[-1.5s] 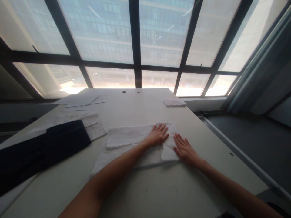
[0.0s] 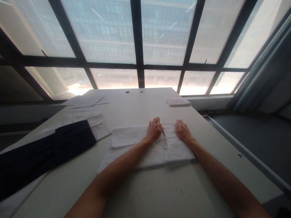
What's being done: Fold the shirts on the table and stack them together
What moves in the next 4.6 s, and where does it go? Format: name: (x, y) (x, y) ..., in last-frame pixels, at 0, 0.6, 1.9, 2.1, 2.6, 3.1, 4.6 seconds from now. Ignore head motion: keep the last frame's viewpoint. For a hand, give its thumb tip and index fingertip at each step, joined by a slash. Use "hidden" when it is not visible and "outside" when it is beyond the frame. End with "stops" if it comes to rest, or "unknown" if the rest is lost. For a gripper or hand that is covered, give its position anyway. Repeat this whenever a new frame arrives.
left hand: (161, 125)/(160, 119) (162, 124)/(164, 121) (162, 128)/(162, 124) (161, 127)/(161, 123) (164, 129)/(165, 124) (155, 130)/(154, 123) (117, 147)/(117, 140)

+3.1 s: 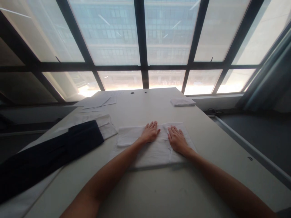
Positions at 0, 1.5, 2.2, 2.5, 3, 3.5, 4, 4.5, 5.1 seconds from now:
white shirt: (155, 146) (152, 148) (165, 146) (165, 147) (164, 146) (164, 146) (164, 146) (166, 147) (166, 139)
left hand: (159, 130)/(158, 123) (123, 146)/(123, 139) (158, 146)/(157, 133) (150, 134)/(152, 130) (153, 124)/(151, 127) (156, 123)/(156, 126) (158, 136)/(155, 126) (166, 147)/(160, 136) (152, 139)/(153, 131)
right hand: (169, 135)/(168, 128) (169, 136)/(168, 129) (168, 135)/(167, 129) (168, 136)/(167, 129) (168, 135)/(167, 129) (166, 136)/(162, 132) (167, 136)/(165, 129) (170, 137)/(163, 129) (173, 121)/(170, 119)

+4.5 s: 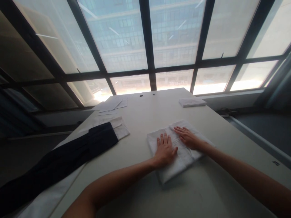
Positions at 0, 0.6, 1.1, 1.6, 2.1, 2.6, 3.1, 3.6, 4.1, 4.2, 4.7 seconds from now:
white shirt: (176, 147) (176, 140) (177, 141) (175, 140) (178, 137) (179, 139) (179, 136) stops
left hand: (177, 148)/(170, 136) (162, 139)/(162, 132) (159, 142)/(158, 133) (156, 139)/(153, 130) (159, 142)/(157, 128) (159, 157)/(160, 139) (160, 148)/(158, 134) (162, 143)/(160, 134) (163, 142)/(162, 135) (162, 142)/(162, 135) (158, 142)/(161, 138)
right hand: (181, 137)/(173, 130) (182, 122)/(180, 120) (193, 149)/(192, 142) (194, 152)/(194, 141) (199, 142)/(199, 133) (205, 167)/(202, 148) (201, 154)/(203, 140) (198, 147)/(200, 137) (200, 146)/(200, 137) (200, 146)/(199, 137) (200, 147)/(197, 139)

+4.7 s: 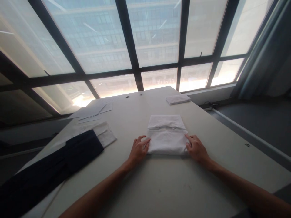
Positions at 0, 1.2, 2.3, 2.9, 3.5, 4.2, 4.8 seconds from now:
left hand: (147, 144)/(150, 139) (187, 157)/(190, 145) (186, 156)/(187, 143) (153, 152)/(148, 135) (148, 150)/(146, 136) (147, 145)/(146, 137) (155, 140)/(158, 132)
right hand: (187, 142)/(185, 134) (190, 134)/(190, 129) (190, 143)/(189, 138) (192, 154)/(189, 141) (190, 146)/(190, 137) (188, 143)/(189, 136) (184, 138)/(180, 130)

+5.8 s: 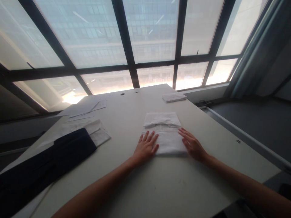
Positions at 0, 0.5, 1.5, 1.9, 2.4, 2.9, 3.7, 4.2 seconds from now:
white shirt: (164, 134) (164, 136) (161, 139) (161, 139) (162, 139) (160, 137) (157, 136) (150, 140)
left hand: (158, 145)/(158, 135) (150, 153)/(149, 141) (153, 133)/(150, 126) (152, 129)/(150, 123) (151, 129)/(147, 123) (158, 143)/(152, 131) (163, 152)/(165, 140) (145, 127)/(149, 124)
right hand: (183, 140)/(177, 131) (183, 167)/(174, 150) (138, 187)/(130, 178) (134, 200)/(132, 167) (138, 197)/(130, 196) (175, 124)/(175, 125) (171, 125)/(167, 120) (152, 123)/(150, 118)

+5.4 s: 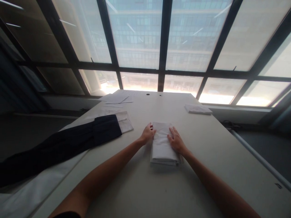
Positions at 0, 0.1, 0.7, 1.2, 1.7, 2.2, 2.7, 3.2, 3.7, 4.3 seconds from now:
white shirt: (164, 144) (164, 143) (165, 144) (166, 144) (170, 141) (166, 139) (165, 139) (166, 142) (164, 140) (160, 139)
left hand: (157, 129)/(156, 123) (155, 128)/(153, 119) (166, 132)/(169, 127) (172, 129)/(175, 126) (164, 130)/(165, 124) (169, 136)/(171, 128) (151, 126)/(151, 123) (148, 129)/(147, 128) (152, 128)/(153, 123) (153, 133)/(153, 128)
right hand: (168, 135)/(169, 127) (167, 136)/(168, 128) (148, 157)/(153, 143) (148, 163)/(147, 151) (184, 142)/(178, 142) (168, 134)/(173, 129) (178, 134)/(182, 130) (175, 131)/(173, 126) (175, 131)/(173, 127) (170, 133)/(175, 128)

